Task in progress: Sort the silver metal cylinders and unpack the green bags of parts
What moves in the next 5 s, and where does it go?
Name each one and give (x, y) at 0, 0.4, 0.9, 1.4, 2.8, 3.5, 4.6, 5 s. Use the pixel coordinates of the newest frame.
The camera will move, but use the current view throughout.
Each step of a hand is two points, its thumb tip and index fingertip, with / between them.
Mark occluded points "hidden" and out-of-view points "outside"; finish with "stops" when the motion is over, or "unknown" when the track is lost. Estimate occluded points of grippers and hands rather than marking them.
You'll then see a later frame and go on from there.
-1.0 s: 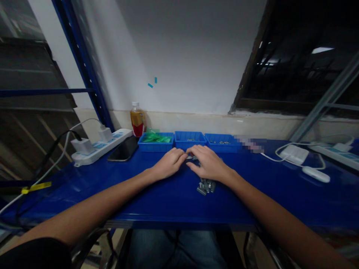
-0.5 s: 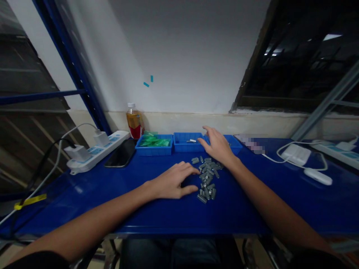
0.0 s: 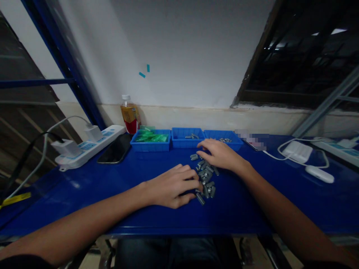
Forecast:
silver metal cylinder: (200, 198) (197, 190) (186, 157) (209, 138) hidden hidden hidden hidden
left hand: (195, 198)/(200, 193) (194, 190)/(195, 187) (185, 157)/(184, 161) (193, 180)/(199, 175) (194, 172)/(198, 169) (189, 160)/(187, 157) (195, 166)/(197, 166) (194, 158)/(195, 157)
right hand: (199, 152)/(198, 149) (193, 159)/(191, 156) (189, 162)/(189, 159) (210, 141)/(210, 140) (216, 137)/(217, 132) (201, 153)/(200, 156) (212, 143)/(211, 140) (199, 154)/(197, 148)

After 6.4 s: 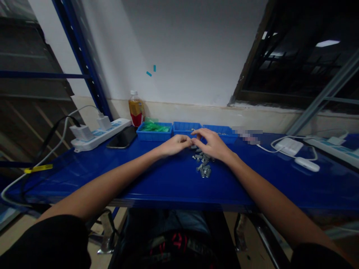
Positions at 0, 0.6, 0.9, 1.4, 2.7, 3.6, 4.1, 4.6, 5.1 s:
small silver metal part: (192, 140) (222, 123) hidden hidden hidden hidden hidden hidden hidden
small silver metal part: hidden hidden hidden hidden hidden hidden (191, 138) (194, 131) hidden
left hand: (196, 144)/(190, 150) (194, 161)/(195, 157) (195, 148)/(191, 152) (198, 153)/(200, 153) (198, 162)/(200, 162) (205, 171)/(210, 173) (191, 138)/(190, 142) (191, 138)/(191, 143) (197, 157)/(199, 157)
right hand: (192, 142)/(190, 138) (215, 125)/(218, 125) (208, 132)/(208, 131) (211, 127)/(212, 129) (208, 132)/(209, 130) (215, 132)/(219, 127) (192, 143)/(191, 139) (198, 135)/(197, 136) (204, 134)/(205, 131)

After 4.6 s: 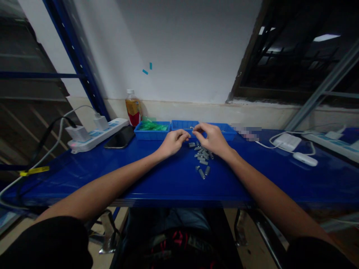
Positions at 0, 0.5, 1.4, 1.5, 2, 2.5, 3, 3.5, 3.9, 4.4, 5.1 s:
small silver metal part: hidden hidden (190, 140) (188, 138) (190, 133) (188, 134) (186, 133) (186, 132) (188, 136) hidden hidden
left hand: (189, 136)/(190, 141) (195, 155)/(197, 155) (188, 142)/(188, 141) (188, 140)/(188, 140) (189, 133)/(189, 138) (188, 135)/(187, 141) (185, 133)/(183, 142) (187, 133)/(184, 142) (187, 134)/(187, 144) (191, 152)/(188, 152) (194, 151)/(195, 146)
right hand: (196, 133)/(195, 134) (202, 132)/(203, 128) (193, 141)/(190, 138) (191, 141)/(190, 139) (193, 136)/(190, 136) (191, 138)/(187, 137) (189, 136)/(183, 135) (189, 136)/(183, 135) (191, 136)/(187, 136) (215, 125)/(215, 122) (207, 122)/(205, 121)

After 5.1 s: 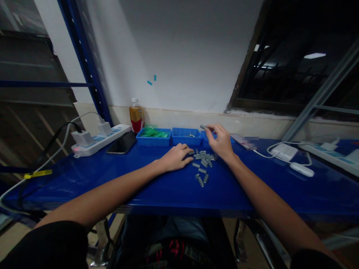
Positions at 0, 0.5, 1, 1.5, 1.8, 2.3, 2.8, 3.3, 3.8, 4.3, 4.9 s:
pile of silver metal cylinders: (203, 163) (203, 163) (203, 163) (203, 163) (203, 163) (203, 163) (203, 163) (212, 164) (202, 160) (188, 158) (185, 157)
silver metal cylinder: (204, 128) (202, 129) (189, 147) hidden hidden hidden hidden hidden hidden hidden hidden
left hand: (193, 158)/(194, 153) (189, 156)/(187, 155) (187, 145)/(185, 150) (198, 170)/(202, 170) (193, 175)/(196, 175) (189, 144)/(186, 142) (200, 163)/(199, 142) (225, 175)/(224, 156) (208, 167)/(208, 159) (195, 164)/(192, 153) (184, 139)/(190, 148)
right hand: (206, 131)/(204, 130) (203, 131)/(201, 129) (192, 149)/(191, 145) (200, 135)/(202, 131) (197, 142)/(197, 138) (189, 149)/(187, 145) (209, 132)/(208, 133) (211, 134)/(212, 134) (205, 139)/(205, 139) (197, 171)/(196, 148) (183, 171)/(183, 140)

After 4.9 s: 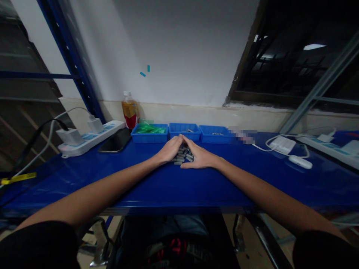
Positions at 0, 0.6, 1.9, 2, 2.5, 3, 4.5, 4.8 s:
pile of silver metal cylinders: (183, 154) (183, 160) (191, 162) stops
silver metal cylinder: hidden hidden (193, 139) (198, 135) hidden hidden hidden hidden
silver metal cylinder: hidden hidden hidden hidden (179, 154) (181, 144) (191, 125) hidden
left hand: (182, 135)/(188, 144) (182, 132)/(185, 139) (180, 144)/(185, 138) (176, 150)/(183, 145) (175, 153)/(179, 152) (180, 142)/(179, 148) (183, 145)/(186, 145) (181, 151)/(182, 150)
right hand: (181, 168)/(181, 136) (173, 170)/(171, 148) (191, 142)/(190, 141) (197, 137)/(197, 140) (196, 124)/(200, 120) (183, 148)/(183, 143) (192, 129)/(194, 132) (188, 141)/(188, 139)

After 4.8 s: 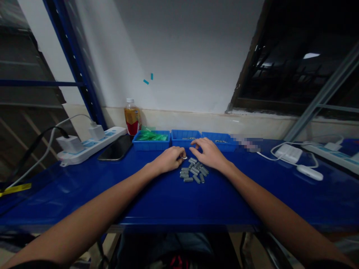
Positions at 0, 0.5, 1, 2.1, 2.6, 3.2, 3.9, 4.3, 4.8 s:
silver metal cylinder: (184, 158) (190, 141) hidden hidden hidden hidden hidden hidden hidden
silver metal cylinder: hidden (185, 169) (184, 164) (188, 149) (194, 139) hidden hidden hidden hidden
left hand: (183, 159)/(185, 159) (188, 154)/(185, 150) (182, 163)/(182, 162) (186, 149)/(184, 155) (191, 164)/(192, 161) (190, 151)/(190, 147) (189, 147)/(189, 154) (193, 165)/(192, 166) (185, 165)/(186, 164)
right hand: (191, 149)/(191, 147) (193, 142)/(193, 144) (188, 154)/(189, 151) (189, 155)/(189, 151) (198, 137)/(199, 135) (193, 141)/(193, 142) (192, 144)/(193, 145) (197, 135)/(199, 133) (192, 136)/(194, 136)

